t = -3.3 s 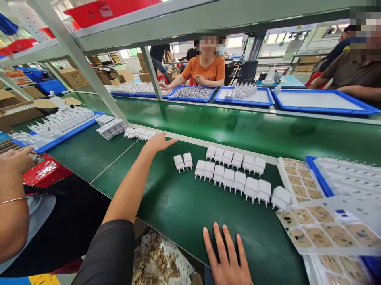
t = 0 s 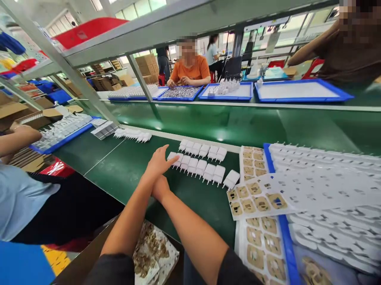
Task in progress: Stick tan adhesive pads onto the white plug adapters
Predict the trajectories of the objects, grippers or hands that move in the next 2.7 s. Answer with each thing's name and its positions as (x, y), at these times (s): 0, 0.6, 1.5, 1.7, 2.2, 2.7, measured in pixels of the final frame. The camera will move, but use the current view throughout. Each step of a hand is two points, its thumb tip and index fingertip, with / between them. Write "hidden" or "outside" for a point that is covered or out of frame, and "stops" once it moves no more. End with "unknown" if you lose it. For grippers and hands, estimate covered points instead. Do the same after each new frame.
bunch of three white plug adapters: (179, 160) (186, 162) (118, 145) (108, 145) stops
left hand: (176, 156)/(167, 146) (186, 162)/(174, 149) (128, 148)/(116, 138) (117, 145)/(105, 140) (164, 129)/(156, 121) (202, 147)/(192, 132)

